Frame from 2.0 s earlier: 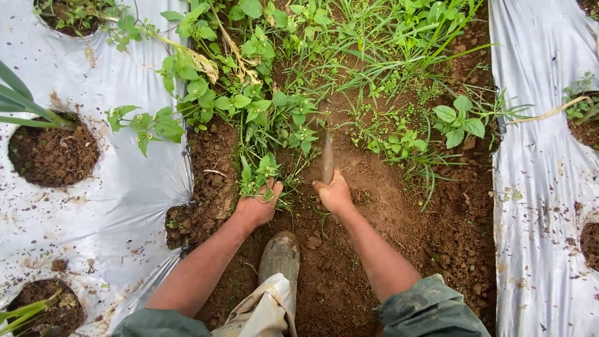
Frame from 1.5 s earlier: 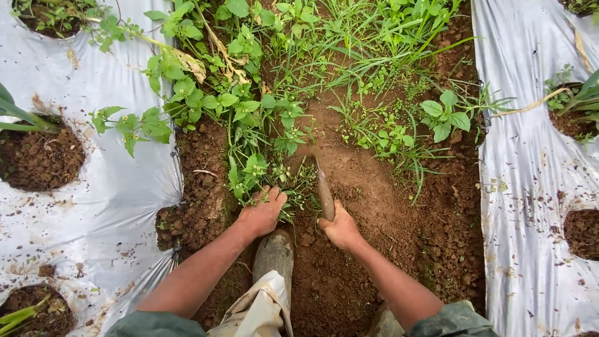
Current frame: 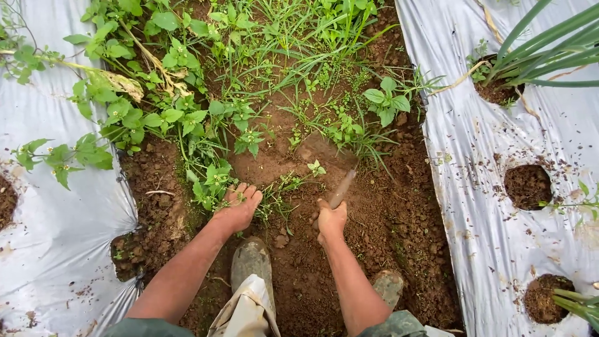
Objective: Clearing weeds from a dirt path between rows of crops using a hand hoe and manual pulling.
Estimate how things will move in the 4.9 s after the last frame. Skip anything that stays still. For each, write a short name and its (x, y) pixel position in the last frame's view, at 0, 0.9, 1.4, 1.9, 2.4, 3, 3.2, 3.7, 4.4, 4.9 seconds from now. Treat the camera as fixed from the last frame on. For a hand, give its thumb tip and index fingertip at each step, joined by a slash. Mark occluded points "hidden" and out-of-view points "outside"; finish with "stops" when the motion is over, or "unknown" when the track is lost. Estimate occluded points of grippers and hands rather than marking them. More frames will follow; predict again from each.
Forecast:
hand hoe with wooden handle: (347, 180) (357, 160) (334, 144) (345, 144) (361, 138) (345, 153) (321, 192) (354, 133) (316, 214) (362, 199)
small bunch of grassy weeds: (276, 197) (273, 196) (273, 194) (274, 192) (274, 193) (277, 195) (284, 192) (278, 206) (282, 215) (269, 211)
left hand: (254, 207)/(270, 190) (249, 204)/(266, 184) (249, 203)/(267, 182) (249, 203)/(268, 181) (249, 204)/(270, 182) (250, 209)/(271, 185) (256, 207)/(279, 183) (256, 227)/(269, 199) (252, 223)/(288, 210) (251, 223)/(258, 207)
right hand: (322, 203)/(336, 201) (326, 173)/(340, 172) (319, 178)/(326, 174) (328, 172)/(334, 168) (331, 157)/(339, 157) (327, 185)/(334, 181) (309, 225)/(314, 220) (330, 161)/(339, 158) (303, 249)/(310, 245) (340, 221)/(357, 220)

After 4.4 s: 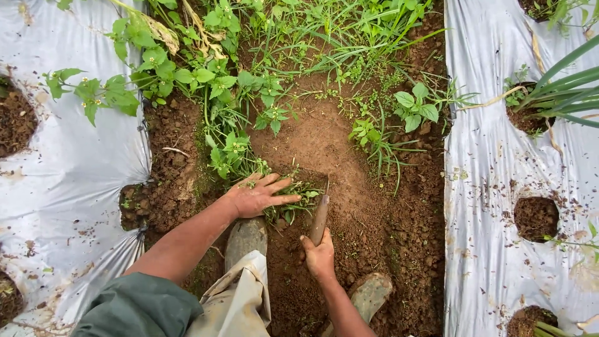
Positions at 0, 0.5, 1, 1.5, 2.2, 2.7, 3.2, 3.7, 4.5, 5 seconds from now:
hand hoe with wooden handle: (323, 206) (370, 200) (380, 203) stops
small bunch of grassy weeds: (293, 199) (277, 193) (261, 174) (283, 188) (353, 240) (347, 248) (358, 260) (336, 243) (332, 261) (321, 236)
left hand: (262, 201)/(300, 195) (257, 202)/(267, 187) (252, 193)/(243, 169) (289, 217)/(282, 197) (352, 241)/(346, 220) (306, 305)/(311, 249) outside outside/(293, 312) outside/(339, 335) outside/(324, 308)
right hand: (305, 237)/(312, 234) (345, 217)/(361, 220) (264, 209)/(290, 176) (280, 229)/(289, 198) (354, 254)/(355, 218) (332, 255)/(345, 227) (362, 272)/(372, 246) (303, 250)/(316, 219) (340, 281)/(324, 258) (298, 261)/(300, 230)

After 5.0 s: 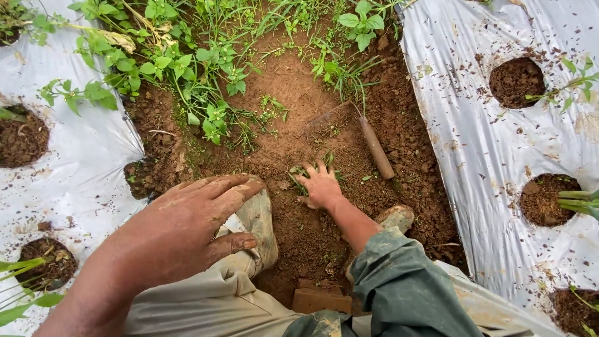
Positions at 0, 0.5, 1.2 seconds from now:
small bunch of grassy weeds: (314, 175) (383, 199) (332, 250)
left hand: (254, 243)/(261, 184) (273, 263)/(286, 202) (276, 264)/(292, 204)
right hand: (297, 201)/(294, 176) (398, 190)/(379, 184) (329, 261)/(319, 261)

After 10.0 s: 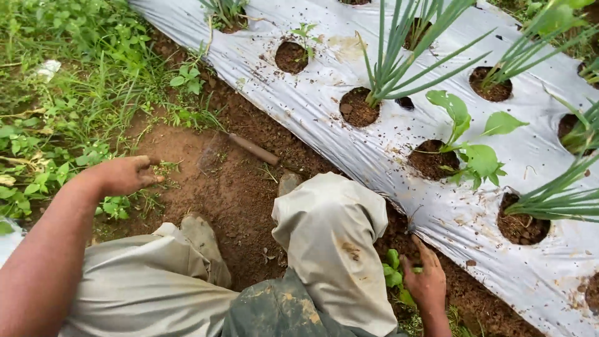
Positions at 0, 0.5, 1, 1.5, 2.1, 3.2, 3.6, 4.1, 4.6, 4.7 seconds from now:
hand hoe with wooden handle: (241, 141) (241, 141) (241, 141) (241, 141) (241, 141) (241, 141) (241, 141) (216, 143) (182, 166) (174, 165)
broad-leaved flowering weed clump: (56, 176) (56, 176) (56, 176) (56, 176) (56, 176) (56, 176) (56, 176) (56, 176) (52, 186) (44, 184)
left hand: (159, 178)/(160, 159) (106, 217)/(112, 197) (90, 227)/(95, 213) (113, 228)/(114, 220) (81, 246)/(78, 233) (68, 264)/(68, 255) (118, 224)/(111, 208) (146, 208)/(151, 189) (128, 206)/(134, 217) (119, 209)/(124, 217)
right hand: (400, 260)/(416, 236) (312, 162)/(306, 156) (282, 176)/(266, 174) (259, 164)/(256, 163) (196, 165)/(181, 155) (240, 146)/(231, 132) (255, 157)/(257, 141) (217, 160)/(224, 153) (177, 182)/(182, 176) (168, 181)/(173, 175)

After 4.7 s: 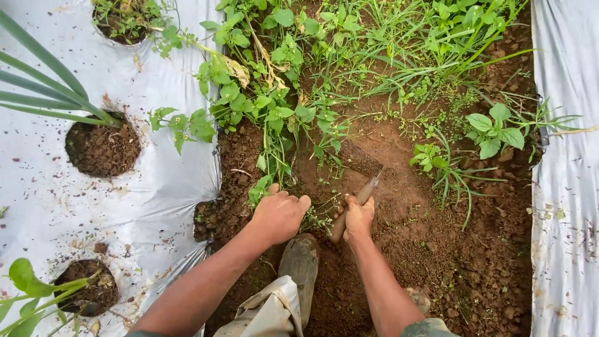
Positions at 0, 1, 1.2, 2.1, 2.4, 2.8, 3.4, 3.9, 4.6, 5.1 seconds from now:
hand hoe with wooden handle: (369, 188) (299, 154) (301, 138) (306, 147) (307, 149) (317, 120) (311, 138) (315, 139) (327, 161) (375, 195)
broad-leaved flowering weed clump: (270, 116) (254, 120) (252, 119) (248, 123) (245, 126) (246, 123) (248, 129) (251, 130) (265, 155) (280, 175)
left hand: (301, 208)/(295, 215) (262, 205)/(260, 213) (261, 208)/(261, 215) (258, 212)/(257, 221) (257, 213)/(255, 224) (254, 216)/(256, 224) (257, 216)/(256, 225) (256, 218)/(257, 224) (261, 238)/(267, 245) (286, 258)/(279, 246)
right hand: (349, 197)/(356, 192) (294, 146)/(299, 152) (290, 132)/(296, 138) (299, 138)/(306, 141) (299, 141)/(306, 145) (304, 127)/(310, 132) (302, 140)/(307, 144) (299, 140)/(305, 145) (308, 170)/(316, 173) (353, 196)/(374, 193)

